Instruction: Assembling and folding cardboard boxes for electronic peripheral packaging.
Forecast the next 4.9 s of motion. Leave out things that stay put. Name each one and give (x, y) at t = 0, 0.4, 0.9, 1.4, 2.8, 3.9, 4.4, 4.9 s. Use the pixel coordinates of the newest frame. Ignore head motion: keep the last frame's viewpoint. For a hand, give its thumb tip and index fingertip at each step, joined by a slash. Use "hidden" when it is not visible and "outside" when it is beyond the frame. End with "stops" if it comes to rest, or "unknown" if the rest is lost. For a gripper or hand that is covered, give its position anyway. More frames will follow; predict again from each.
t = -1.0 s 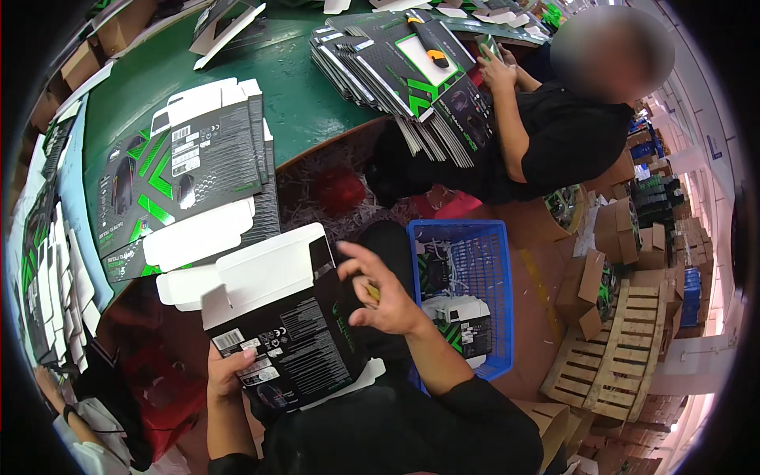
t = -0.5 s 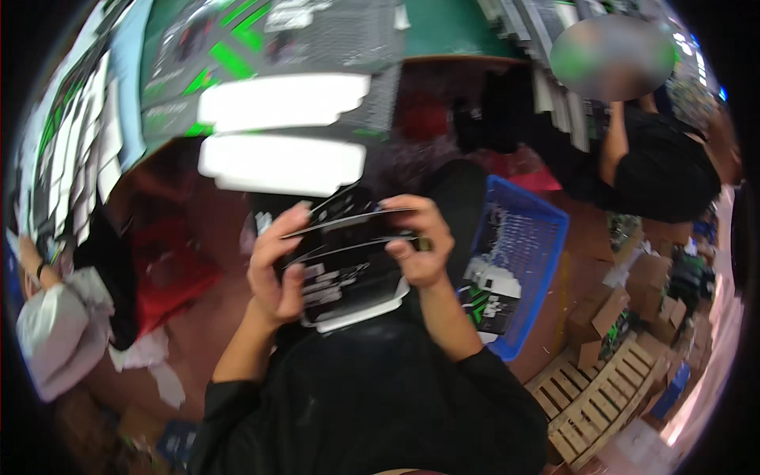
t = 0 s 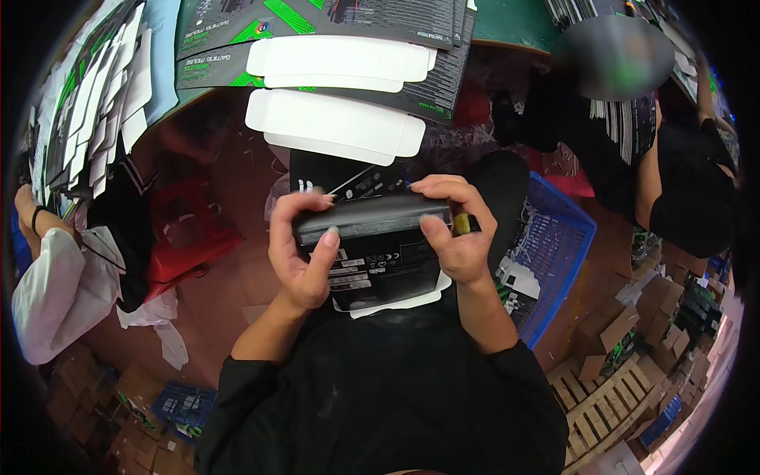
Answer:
black and green gaming mouse box: (378, 247) (380, 246) (380, 246) (380, 248) (303, 250) (518, 202) (599, 207) (612, 209)
small yellow tool: (464, 223) (466, 227) (469, 242) (463, 249) (508, 242) hidden hidden hidden
left hand: (332, 231)/(330, 209) (340, 251)/(348, 233) (349, 276)/(345, 251) (354, 263)/(350, 249) (232, 224)/(233, 141) (557, 297)/(683, 159) (465, 136)/(435, 33) (361, 111)/(369, 59)
right hand: (416, 226)/(427, 196) (426, 220)/(427, 205) (440, 242)/(423, 223) (416, 263)/(420, 232) (526, 213)/(511, 225) (526, 174)/(492, 131) (582, 191)/(569, 160) (602, 193)/(586, 164)

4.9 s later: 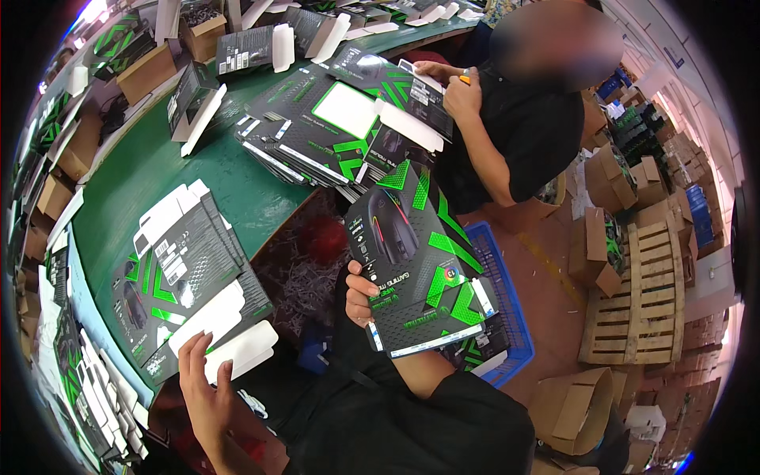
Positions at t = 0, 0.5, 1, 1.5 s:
black and green gaming mouse box: (416, 261) (468, 276) (454, 274) (290, 241)
right hand: (402, 258)/(360, 268) (460, 262)/(413, 282) (445, 265)/(401, 293) (333, 223)/(304, 223)

